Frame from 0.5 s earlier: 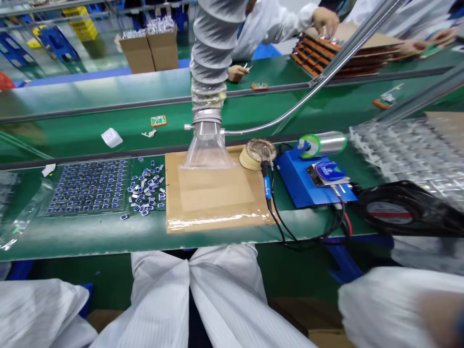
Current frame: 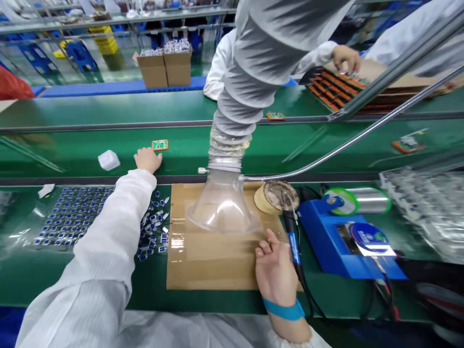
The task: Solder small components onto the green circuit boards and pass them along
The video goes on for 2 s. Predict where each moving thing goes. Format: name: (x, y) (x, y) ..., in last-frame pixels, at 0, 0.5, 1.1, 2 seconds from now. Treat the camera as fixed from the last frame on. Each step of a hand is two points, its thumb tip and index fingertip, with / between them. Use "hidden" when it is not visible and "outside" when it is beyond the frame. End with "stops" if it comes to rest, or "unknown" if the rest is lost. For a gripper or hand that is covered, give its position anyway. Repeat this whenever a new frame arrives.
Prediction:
green circuit board in orange housing: (160, 145) (180, 180) (209, 234) (211, 234)
blue-handled soldering iron: (292, 237) (322, 260) (297, 261) (292, 262)
right hand: (282, 241)/(279, 233) (325, 253)/(321, 242) (288, 260)/(286, 252) (286, 261)/(283, 254)

